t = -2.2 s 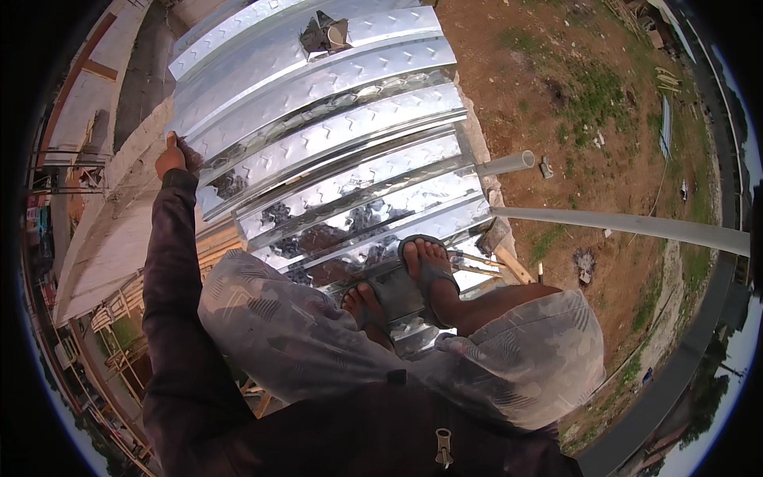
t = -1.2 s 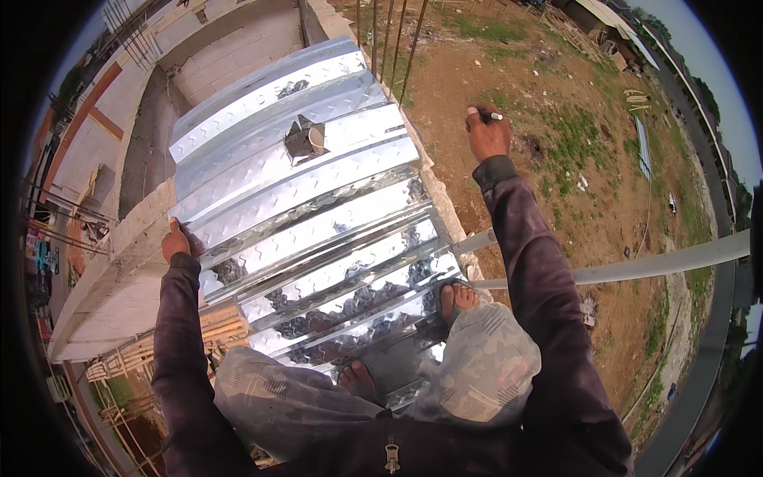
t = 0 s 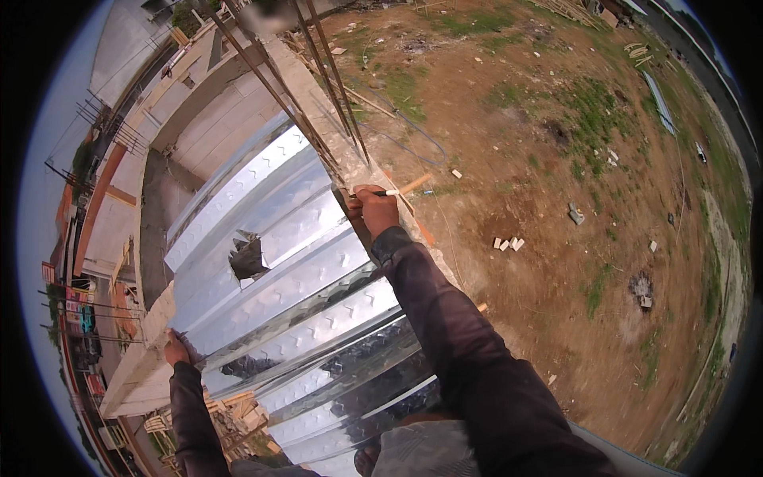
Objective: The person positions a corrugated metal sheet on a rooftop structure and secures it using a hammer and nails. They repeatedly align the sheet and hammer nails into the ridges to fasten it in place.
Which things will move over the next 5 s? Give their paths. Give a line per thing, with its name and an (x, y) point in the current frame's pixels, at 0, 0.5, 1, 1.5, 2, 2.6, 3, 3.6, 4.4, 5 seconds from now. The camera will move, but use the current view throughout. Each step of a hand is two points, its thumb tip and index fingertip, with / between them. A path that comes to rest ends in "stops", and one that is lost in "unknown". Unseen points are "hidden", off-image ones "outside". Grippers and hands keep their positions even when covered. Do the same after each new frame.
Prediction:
corrugated metal sheet with a cut hole: (235, 277) (234, 274) (235, 276) (244, 275) (269, 253) (269, 254) (264, 259) (256, 261) (266, 261) (254, 257)
black marker with white end: (370, 194) (376, 128) (334, 121) (294, 105) (322, 90) (302, 85) (302, 88) (364, 177) (374, 189) (361, 190)
left hand: (168, 326)/(178, 340) (167, 328)/(183, 337) (166, 332)/(181, 340) (172, 330)/(187, 341) (173, 325)/(186, 339) (170, 328)/(183, 343) (169, 328)/(182, 343) (172, 323)/(185, 338) (187, 328)/(201, 339) (177, 330)/(190, 339)
right hand: (357, 188)/(352, 190) (361, 132)/(365, 132) (313, 124)/(324, 121) (291, 108)/(302, 101) (311, 98)/(328, 95) (311, 107)/(321, 108) (323, 97)/(322, 98) (348, 177)/(365, 170) (358, 189)/(373, 190) (346, 193)/(358, 195)

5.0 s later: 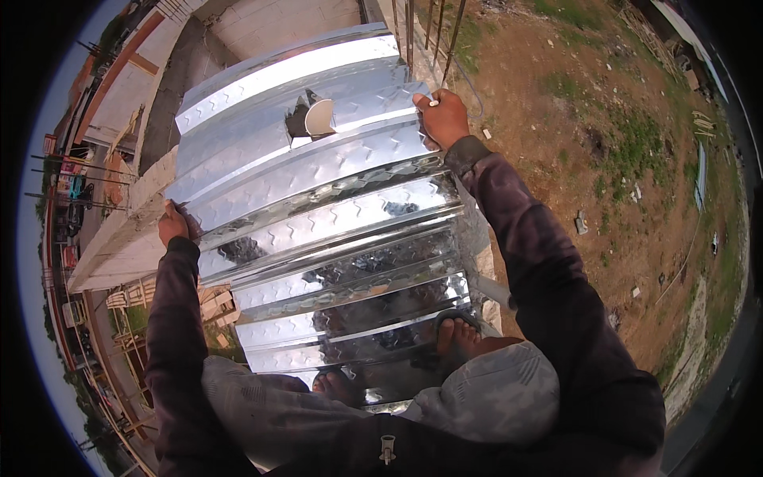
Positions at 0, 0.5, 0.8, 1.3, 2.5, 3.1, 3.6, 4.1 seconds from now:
corrugated metal sheet with a cut hole: (284, 134) (274, 152) (282, 158) (283, 147) (290, 133) (293, 133) stops
black marker with white end: (432, 101) (447, 119) (455, 127) (451, 114) (445, 104) stops
left hand: (168, 199)/(180, 212) (164, 218)/(181, 225) (171, 225)/(187, 235) (168, 213)/(186, 222) (177, 199)/(186, 212) (178, 209)/(190, 215) (181, 208)/(194, 217) (186, 207)/(199, 218)
right hand: (416, 98)/(425, 105) (424, 109)/(433, 123) (430, 119)/(443, 131) (427, 110)/(438, 120) (422, 100)/(437, 111) (423, 93)/(431, 104) stops

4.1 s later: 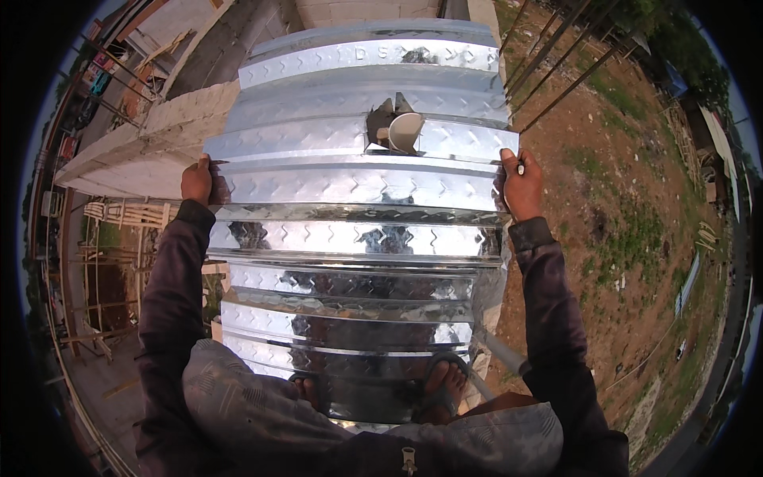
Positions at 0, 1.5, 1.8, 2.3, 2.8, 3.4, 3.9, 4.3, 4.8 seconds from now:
corrugated metal sheet with a cut hole: (359, 132) (357, 133) (357, 133) (351, 130) (352, 127) (370, 130) (362, 129) (321, 125) (238, 202)
black marker with white end: (521, 166) (518, 169) (518, 169) (513, 162) (515, 163) (531, 169) (522, 165) (511, 164) (388, 214)
left hand: (204, 155)/(213, 171) (205, 158)/(212, 173) (204, 157)/(211, 171) (201, 154)/(210, 168) (200, 152)/(209, 164) (211, 151)/(213, 166) (208, 150)/(213, 165) (166, 154)/(181, 164) (139, 223)/(150, 229)
right hand: (505, 149)/(508, 163) (502, 152)/(506, 164) (502, 153)/(504, 163) (501, 150)/(505, 162) (497, 149)/(503, 157) (514, 150)/(513, 162) (512, 149)/(516, 166) (488, 150)/(488, 162) (369, 216)/(370, 215)

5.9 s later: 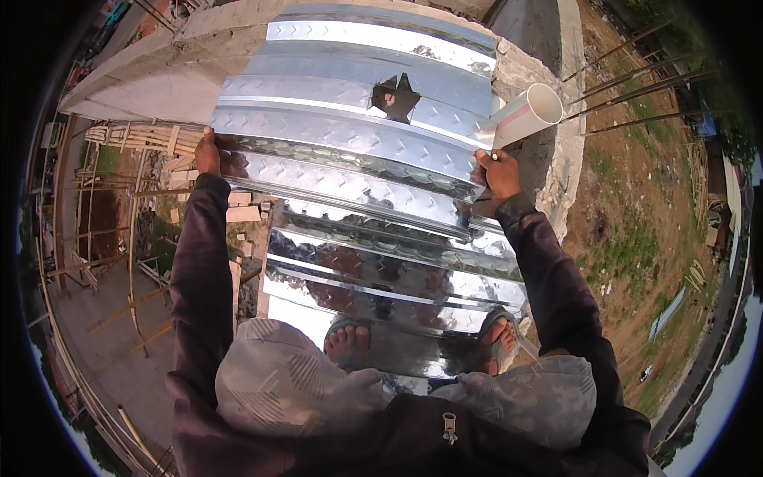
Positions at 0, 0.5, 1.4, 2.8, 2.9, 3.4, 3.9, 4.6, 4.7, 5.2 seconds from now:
corrugated metal sheet with a cut hole: (362, 99) (369, 92) (369, 93) (362, 98) (362, 97) (362, 100) (364, 100) (351, 82) (352, 67) (404, 17)
black marker with white end: (494, 155) (498, 153) (491, 177) (483, 180) (483, 180) (482, 182) (484, 182) (482, 163) (505, 150) (610, 184)
left hand: (210, 129)/(227, 137) (221, 122)/(238, 132) (228, 123)/(230, 134) (224, 127)/(230, 136) (224, 128)/(231, 138) (223, 131)/(230, 140) (222, 134)/(223, 134) (197, 94)/(195, 104) (191, 86)/(193, 99) (166, 79)/(181, 77)
right hand: (479, 151)/(479, 159) (483, 150)/(483, 155) (475, 170)/(482, 173) (468, 176)/(476, 180) (468, 177)/(476, 180) (467, 178)/(478, 184) (469, 178)/(480, 183) (468, 159)/(474, 164) (487, 143)/(490, 149) (589, 173)/(598, 184)

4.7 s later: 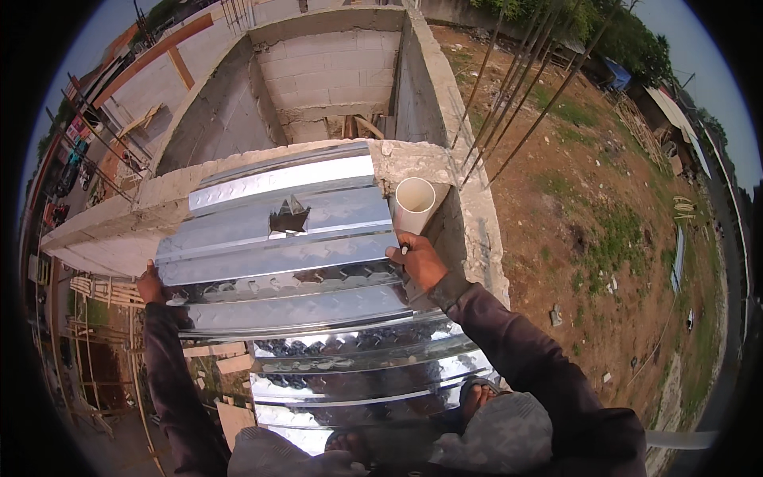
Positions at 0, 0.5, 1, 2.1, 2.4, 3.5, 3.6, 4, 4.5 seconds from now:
corrugated metal sheet with a cut hole: (266, 227) (272, 184) (349, 213) (331, 213) (339, 214) (318, 218) (319, 218) (318, 219) (342, 211)
black marker with white end: (404, 248) (493, 230) (507, 256) (506, 263) (515, 253) (499, 138) (500, 138) (497, 134) (484, 134)
left hand: (154, 261)/(159, 271) (133, 261)/(144, 257) (201, 256)/(212, 271) (176, 230)/(190, 252) stops
right hand: (386, 251)/(392, 253) (465, 235)/(482, 237) (489, 258)/(502, 258) (488, 263)/(501, 267) (502, 248)/(498, 246) (489, 141)/(488, 143) (490, 139)/(491, 142) (488, 136)/(490, 140) (481, 138)/(487, 141)

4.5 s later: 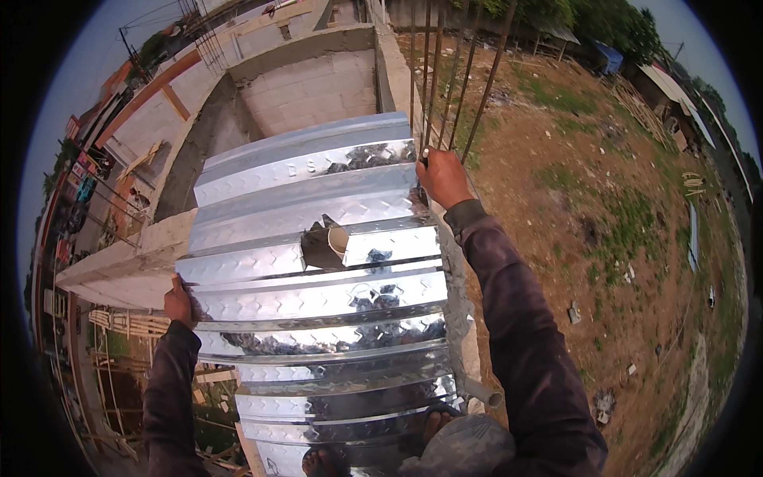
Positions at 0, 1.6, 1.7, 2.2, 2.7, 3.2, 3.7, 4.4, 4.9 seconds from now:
black marker with white end: (426, 156) (440, 147) (440, 147) (439, 144) (442, 140) (443, 142) (463, 154) (427, 168) (390, 91)
right hand: (421, 162)/(430, 163) (434, 147)/(434, 146) (433, 147)/(432, 147) (431, 144)/(432, 143) (435, 138)/(433, 140) (437, 140)/(435, 142) (451, 151)/(452, 151) (421, 164)/(422, 156) (382, 94)/(383, 92)

